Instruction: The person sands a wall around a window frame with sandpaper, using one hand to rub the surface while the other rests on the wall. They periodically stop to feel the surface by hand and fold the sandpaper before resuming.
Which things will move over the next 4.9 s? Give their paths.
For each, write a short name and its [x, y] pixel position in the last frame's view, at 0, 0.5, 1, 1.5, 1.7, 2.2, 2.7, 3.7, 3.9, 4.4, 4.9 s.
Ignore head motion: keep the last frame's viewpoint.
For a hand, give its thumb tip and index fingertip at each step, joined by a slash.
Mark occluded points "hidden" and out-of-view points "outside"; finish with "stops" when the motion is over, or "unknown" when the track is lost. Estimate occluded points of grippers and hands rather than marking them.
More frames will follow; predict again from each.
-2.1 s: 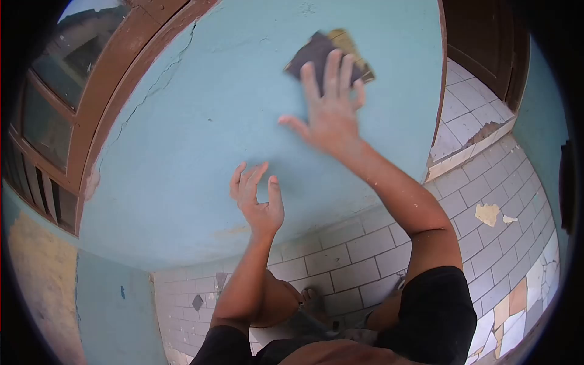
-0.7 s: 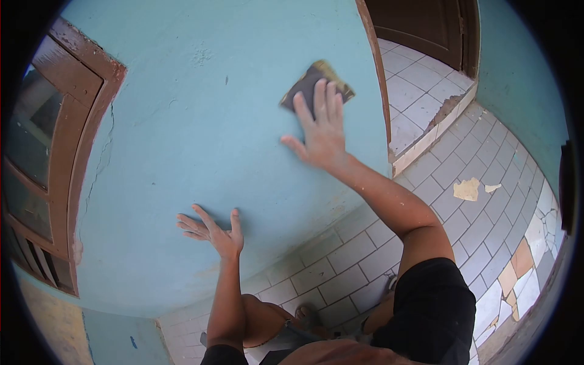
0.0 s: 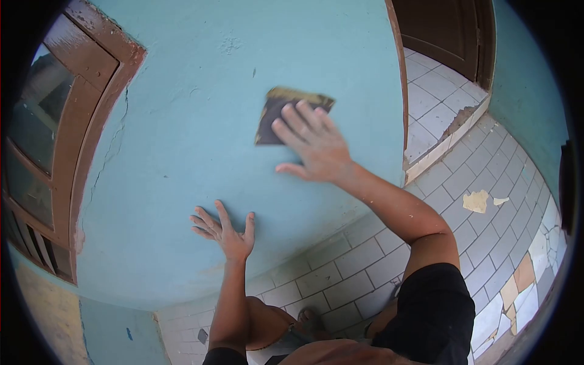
folded dark sandpaper sheet: [290, 117] [290, 145] [309, 117] [319, 109] [366, 85] [359, 68] [287, 37] [206, 162] [214, 116] [218, 57] [160, 101]
right hand: [279, 168]/[278, 120] [283, 181]/[280, 145] [284, 167]/[292, 117] [295, 154]/[302, 108] [318, 102]/[361, 69] [310, 84]/[347, 49] [242, 65]/[281, 18] [208, 214]/[195, 173] [215, 161]/[209, 113] [192, 96]/[222, 32] [156, 157]/[156, 105]

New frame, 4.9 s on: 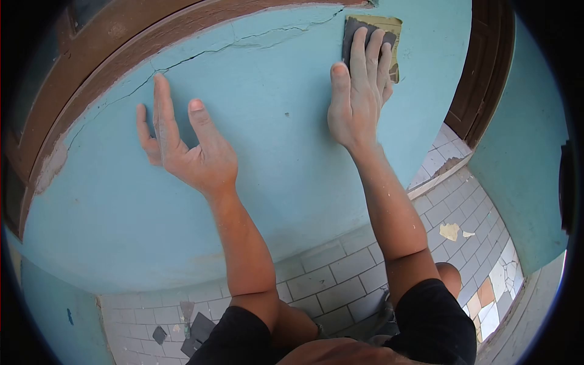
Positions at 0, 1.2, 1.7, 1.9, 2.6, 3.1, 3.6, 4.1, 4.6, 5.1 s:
folded dark sandpaper sheet: [371, 49] [313, 161] [317, 172] [378, 81] [326, 203] [347, 174] [347, 188] [361, 188] [366, 187] [373, 190]
left hand: [198, 99]/[168, 78] [194, 111]/[161, 89] [194, 113]/[174, 96] [198, 108]/[182, 91] [275, 99]/[245, 67] [293, 183]/[271, 156] [294, 188]/[269, 167] [301, 189]/[276, 171] [320, 187]/[309, 165] [320, 178]/[303, 157]
right hand: [305, 87]/[338, 44] [280, 196]/[299, 158] [283, 205]/[300, 168] [324, 91]/[379, 67] [293, 218]/[319, 195] [309, 186]/[342, 164] [313, 194]/[344, 178] [330, 185]/[364, 180] [339, 183]/[369, 180] [356, 183]/[378, 185]

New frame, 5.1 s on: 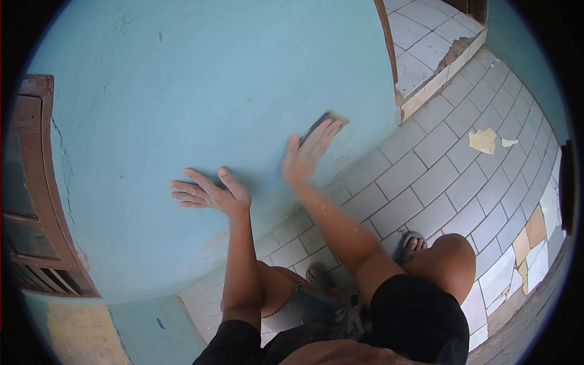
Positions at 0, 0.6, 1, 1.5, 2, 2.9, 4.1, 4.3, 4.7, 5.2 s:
folded dark sandpaper sheet: [322, 132] [274, 166] [292, 138] [311, 117] [326, 107] [383, 89] [384, 106] [375, 83] [376, 90] [387, 126]
left hand: [220, 167]/[185, 166] [214, 184]/[182, 181] [215, 181]/[185, 175] [210, 180]/[180, 177] [206, 181]/[171, 183] [234, 178]/[198, 173] [244, 170]/[209, 165] [245, 170]/[210, 164] [272, 150]/[237, 133] [335, 79]/[314, 46]
right hand: [290, 135]/[330, 121] [251, 185]/[281, 152] [252, 155]/[293, 126] [273, 125]/[321, 103] [286, 114]/[334, 95] [361, 82]/[388, 87] [382, 87]/[389, 100] [347, 79]/[378, 71] [355, 85]/[380, 83] [386, 112]/[389, 125]

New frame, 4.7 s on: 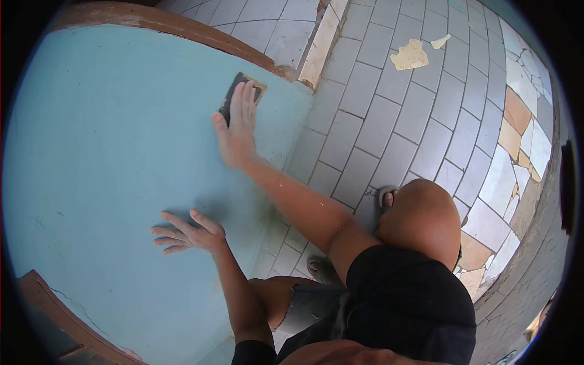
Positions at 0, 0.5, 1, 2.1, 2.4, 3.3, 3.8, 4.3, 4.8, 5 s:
folded dark sandpaper sheet: [242, 99] [297, 105] [268, 121] [235, 165] [194, 191] [89, 238] [103, 309] [114, 332] [115, 302] [134, 297]
left hand: [192, 210]/[160, 213] [185, 133]/[150, 123] [182, 161]/[146, 158] [176, 223]/[154, 215] [168, 223]/[144, 222] [100, 231]/[75, 246] [102, 293]/[103, 317] [107, 294]/[100, 320] [126, 287]/[109, 306] [142, 277]/[125, 298]
right hand: [214, 115]/[246, 86] [286, 95]/[301, 101] [246, 122]/[275, 112] [215, 175]/[239, 148] [182, 225]/[183, 189] [87, 9]/outside [83, 55]/[105, 24] [55, 139]/[61, 110] [50, 151]/[51, 113] [48, 155]/[51, 115]

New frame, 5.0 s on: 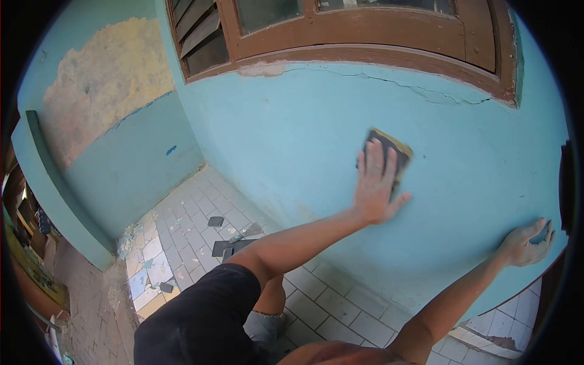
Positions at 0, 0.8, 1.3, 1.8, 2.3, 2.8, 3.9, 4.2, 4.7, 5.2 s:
folded dark sandpaper sheet: [385, 160] [320, 106] [415, 139] [449, 213] [459, 216] [505, 193] [378, 109] [384, 96] [405, 95] [475, 107]
left hand: [409, 193]/[389, 148] [406, 171]/[388, 126] [423, 165]/[423, 131] [436, 221]/[459, 209] [441, 227]/[466, 221] [364, 194]/[353, 160] [349, 184]/[323, 160] [350, 186]/[326, 161] stops
right hand: [544, 217]/[550, 220] [529, 201]/[539, 208] [533, 205]/[537, 210] [534, 212]/[536, 213] [532, 213]/[537, 214] [465, 160]/[504, 149] [352, 143]/[367, 94] [358, 105]/[395, 70] [376, 109]/[415, 69] [424, 100]/[478, 82]

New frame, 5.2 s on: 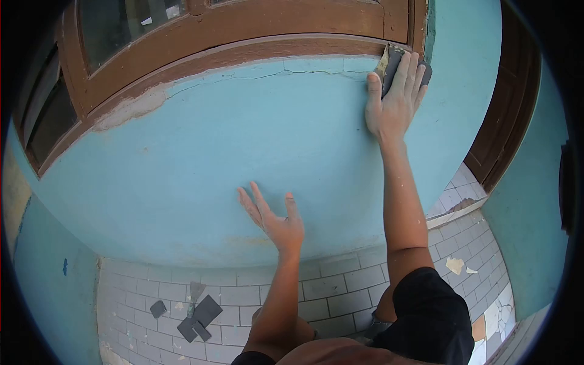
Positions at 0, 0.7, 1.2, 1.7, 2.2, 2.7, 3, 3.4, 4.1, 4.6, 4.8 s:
folded dark sandpaper sheet: [402, 75] [410, 83] [383, 101] [361, 119] [345, 73] [287, 86] [297, 82] [342, 94] [303, 92] [264, 81] [335, 89]
left hand: [289, 195]/[251, 183] [291, 199]/[254, 184] [297, 197]/[261, 183] [295, 196]/[260, 182] [296, 196]/[263, 180] [297, 198]/[261, 183] [289, 197]/[256, 184] [290, 198]/[258, 187] [328, 95]/[287, 72] [304, 73]/[253, 62] [366, 100]/[335, 69]
right hand: [348, 79]/[399, 53] [370, 83]/[420, 68] [349, 119]/[393, 84] [329, 150]/[360, 105] [297, 99]/[330, 50] [250, 134]/[258, 79] [246, 122]/[276, 63] [301, 135]/[338, 76] [493, 116]/[487, 73] [471, 72]/[469, 50] [468, 62]/[465, 45]

